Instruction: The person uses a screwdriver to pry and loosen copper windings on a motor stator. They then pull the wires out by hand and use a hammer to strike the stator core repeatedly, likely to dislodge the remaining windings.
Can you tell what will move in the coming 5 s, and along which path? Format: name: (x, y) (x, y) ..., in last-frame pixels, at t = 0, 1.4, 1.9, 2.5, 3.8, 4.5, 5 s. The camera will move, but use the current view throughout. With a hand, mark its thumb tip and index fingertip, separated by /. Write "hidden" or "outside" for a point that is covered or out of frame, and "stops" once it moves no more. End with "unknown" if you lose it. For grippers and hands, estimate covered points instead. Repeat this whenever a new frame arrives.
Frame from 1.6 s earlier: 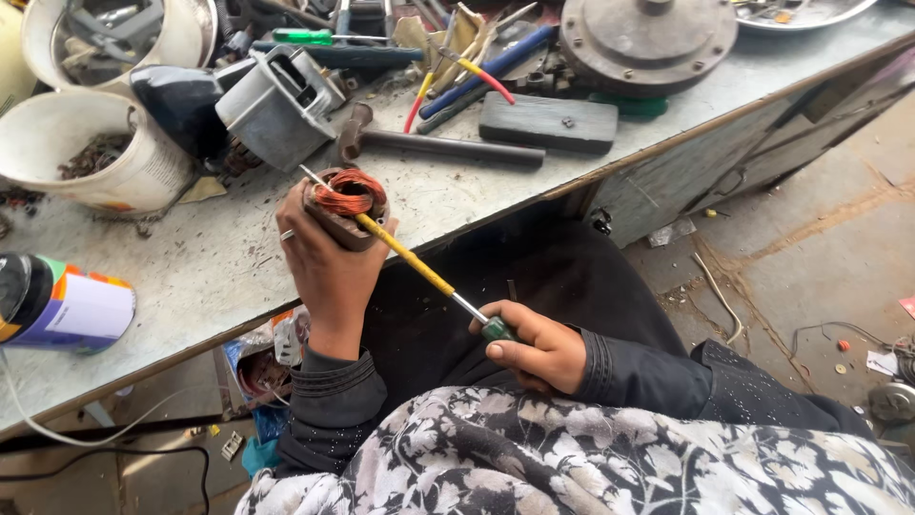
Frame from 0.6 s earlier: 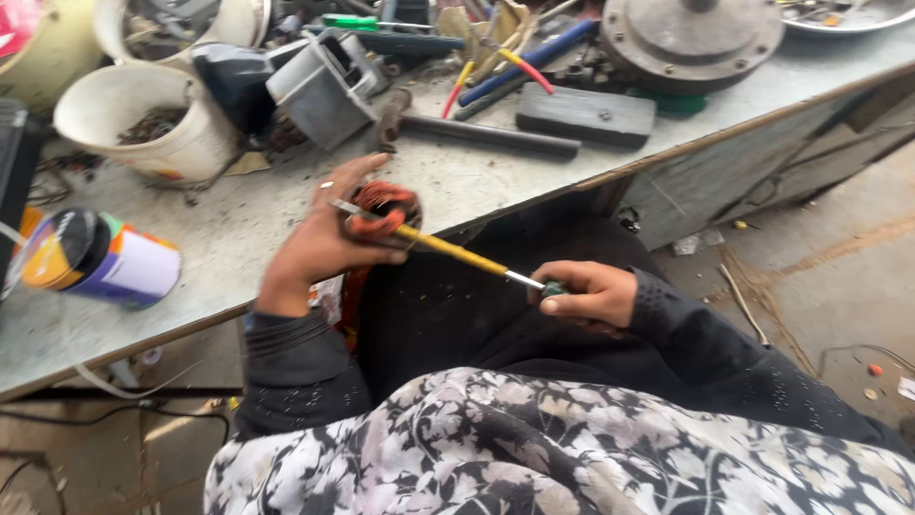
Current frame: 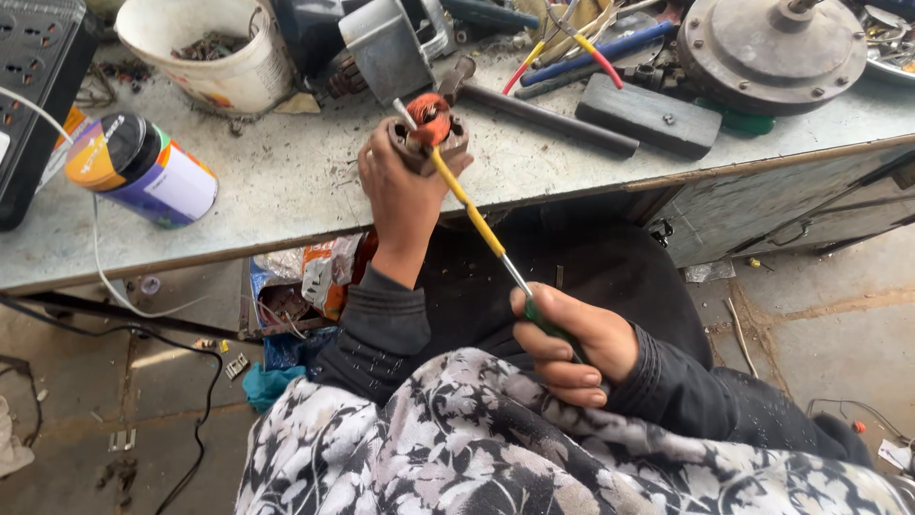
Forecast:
motor stator with copper windings: (430, 132) (442, 161) (419, 143) (414, 145) (397, 145) (393, 178) (455, 196)
screwdriver with green handle and yellow shaft: (489, 237) (505, 210) (490, 232) (508, 219) (560, 157) (566, 156) (569, 146)
left hand: (472, 165)/(394, 123) (460, 215)/(462, 130) (463, 175)/(400, 110) (452, 188)/(400, 107) (410, 167)/(374, 135) (346, 166)/(392, 153) (414, 194)/(465, 183)
right hand: (545, 288)/(521, 310) (588, 270)/(590, 241) (537, 300)/(524, 312) (559, 297)/(561, 268) (633, 196)/(623, 169) (605, 210)/(617, 169) (455, 272)/(449, 181)

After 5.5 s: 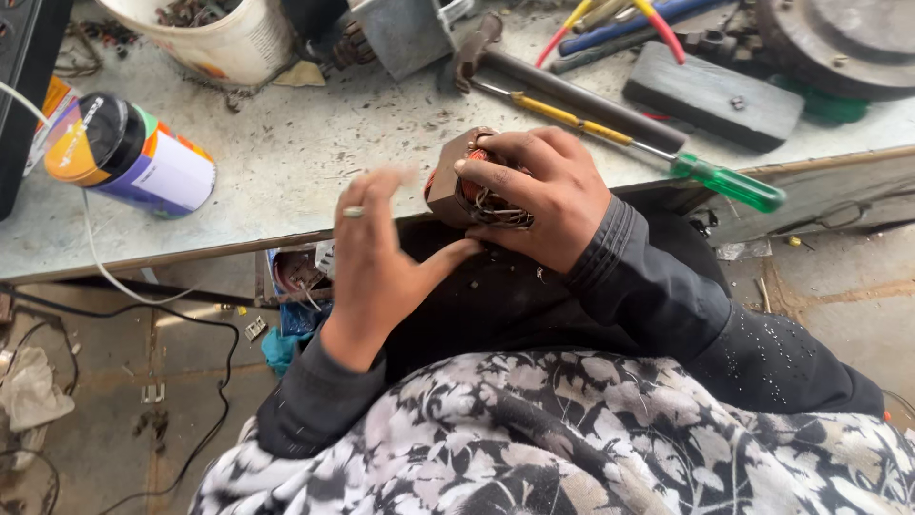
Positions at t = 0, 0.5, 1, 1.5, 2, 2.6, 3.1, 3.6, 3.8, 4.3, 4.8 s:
motor stator with copper windings: (472, 182) (478, 193) (462, 193) (460, 172) (475, 177) (471, 172) (480, 182) (466, 173) (459, 172) (455, 205) (449, 203)
left hand: (471, 254)/(417, 174) (496, 221)/(453, 134) (498, 220)/(452, 136) (495, 219)/(447, 128) (493, 221)/(437, 132) (502, 209)/(446, 127) (498, 211)/(466, 131) (490, 210)/(441, 124) (489, 210)/(439, 125) (484, 231)/(451, 168) (476, 231)/(453, 187)
right hand: (485, 237)/(465, 164) (513, 215)/(473, 171) (486, 218)/(430, 168) (484, 206)/(435, 170) (552, 212)/(534, 179) (480, 224)/(455, 172) (574, 170)/(575, 151) (600, 176)/(599, 135) (506, 224)/(539, 106) (435, 198)/(424, 177) (440, 183)/(435, 153)

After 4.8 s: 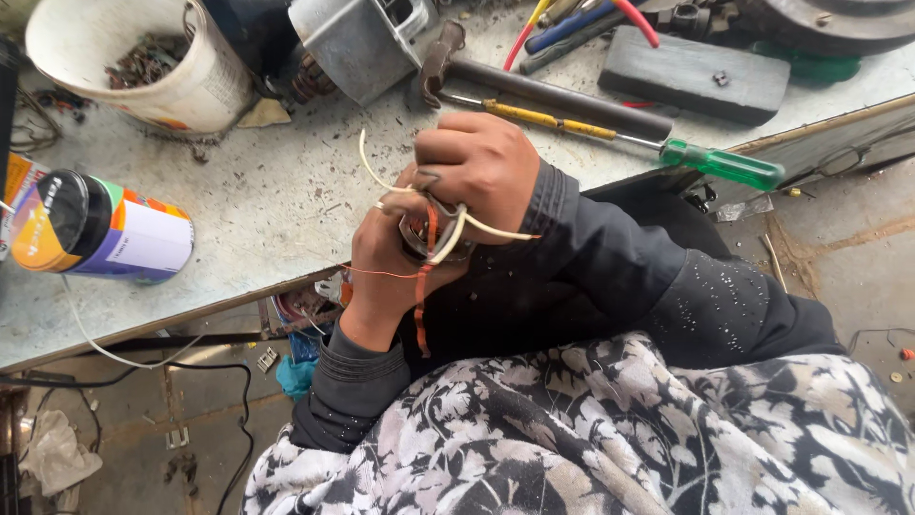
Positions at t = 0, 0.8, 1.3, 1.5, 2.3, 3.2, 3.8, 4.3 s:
motor stator with copper windings: (432, 229) (427, 197) (415, 200) (415, 197) (418, 188) (408, 188) (420, 173) (429, 208)
left hand: (465, 249)/(434, 209) (453, 232)/(393, 160) (438, 250)/(393, 168) (442, 236)/(393, 163) (436, 231)/(388, 141) (463, 208)/(386, 140) (457, 203)/(383, 139) (477, 246)/(413, 144)
right hand: (419, 212)/(409, 183) (467, 215)/(439, 113) (437, 249)/(420, 144) (436, 242)/(417, 149) (447, 230)/(426, 140) (434, 200)/(453, 177) (424, 194)/(429, 157) (447, 249)/(439, 199)

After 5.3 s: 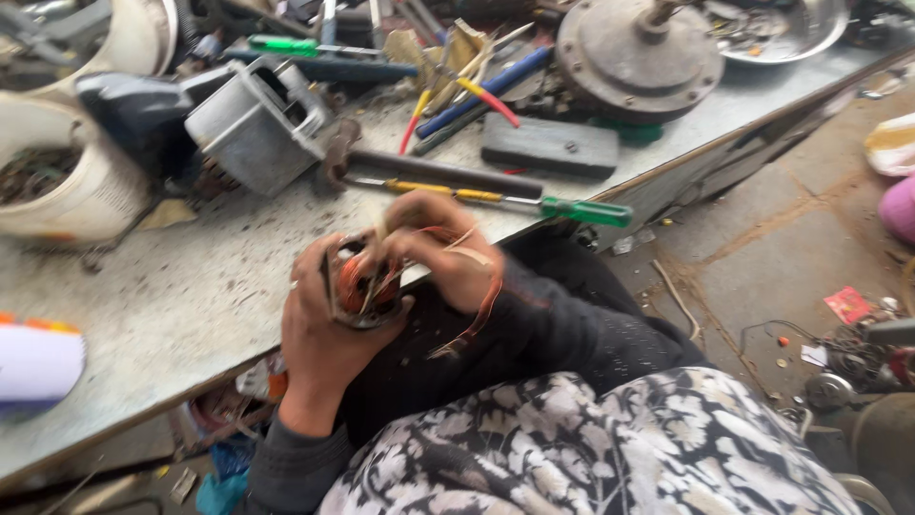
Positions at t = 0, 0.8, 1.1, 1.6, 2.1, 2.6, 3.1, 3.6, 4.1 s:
motor stator with copper windings: (360, 280) (364, 281) (365, 283) (366, 286) (372, 284) (365, 281) (365, 296) (359, 305) (339, 270)
left hand: (410, 300)/(334, 236) (409, 304)/(327, 241) (409, 304)/(334, 240) (409, 304)/(335, 242) (411, 303)/(337, 242) (409, 305)/(333, 241) (407, 306)/(335, 250) (407, 310)/(330, 240) (398, 285)/(290, 242)
right hand: (403, 231)/(387, 232) (455, 317)/(420, 212) (492, 171)/(484, 132) (416, 315)/(408, 294) (457, 195)/(435, 208) (428, 327)/(394, 204) (343, 258)/(326, 253) (360, 239)/(358, 280) (407, 243)/(404, 200)

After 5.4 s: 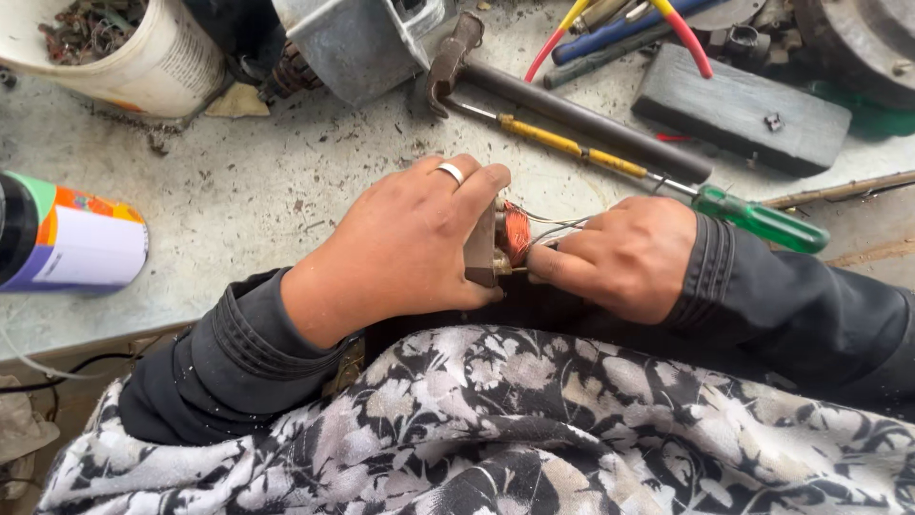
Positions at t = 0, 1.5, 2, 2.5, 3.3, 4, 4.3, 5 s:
motor stator with copper windings: (496, 236) (435, 172) (436, 194) (459, 172) (460, 196) (447, 193) (429, 173) (428, 197)
left hand: (490, 295)/(501, 171) (445, 239)/(436, 120) (476, 258)/(466, 155) (501, 185)/(487, 159) (481, 134)/(475, 116) (482, 150)/(466, 153) (476, 132)/(444, 137) (462, 136)/(453, 149)
right hand: (568, 293)/(537, 266) (785, 304)/(776, 279) (892, 339)/(856, 320) unknown

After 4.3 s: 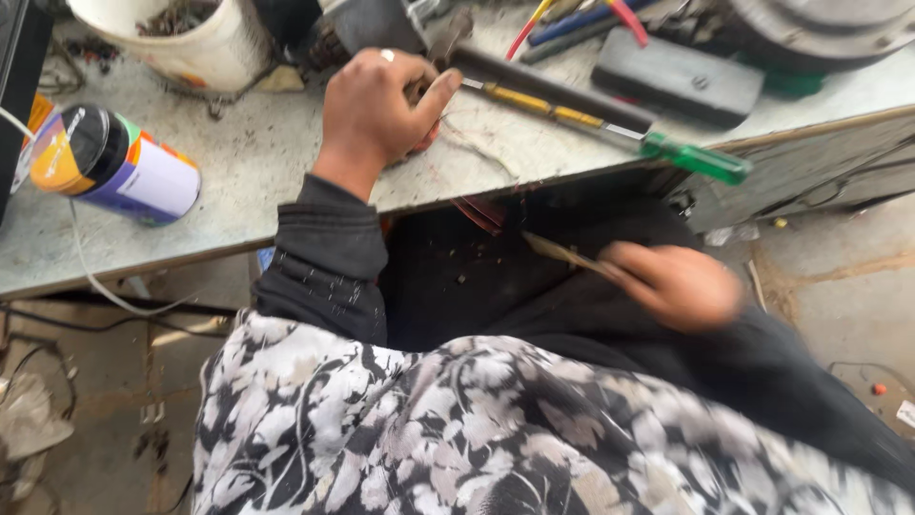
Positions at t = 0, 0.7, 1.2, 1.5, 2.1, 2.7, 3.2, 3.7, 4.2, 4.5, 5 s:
motor stator with copper windings: (422, 114) (420, 130) (428, 141) (440, 145) (442, 158) (447, 169) (451, 177) (462, 172) (463, 167) (465, 162) (471, 160)
left hand: (458, 77)/(435, 88) (446, 73)/(441, 94) (461, 89)/(447, 100) (466, 101)/(442, 96) (476, 119)/(456, 123) (477, 121)/(452, 111) (480, 123)/(463, 121) (483, 123)/(472, 123) (486, 120)/(477, 118) (483, 116)/(475, 111) (475, 107)/(466, 99)
right hand: (624, 277)/(622, 266) (690, 159)/(675, 137) (470, 161)/(481, 146) (470, 151)/(481, 140) (484, 189)/(479, 197) (482, 192)/(474, 193) (500, 212)/(491, 217) (520, 235)/(512, 235) (549, 260)/(545, 258) (555, 269)/(552, 272) (568, 263)/(561, 271)

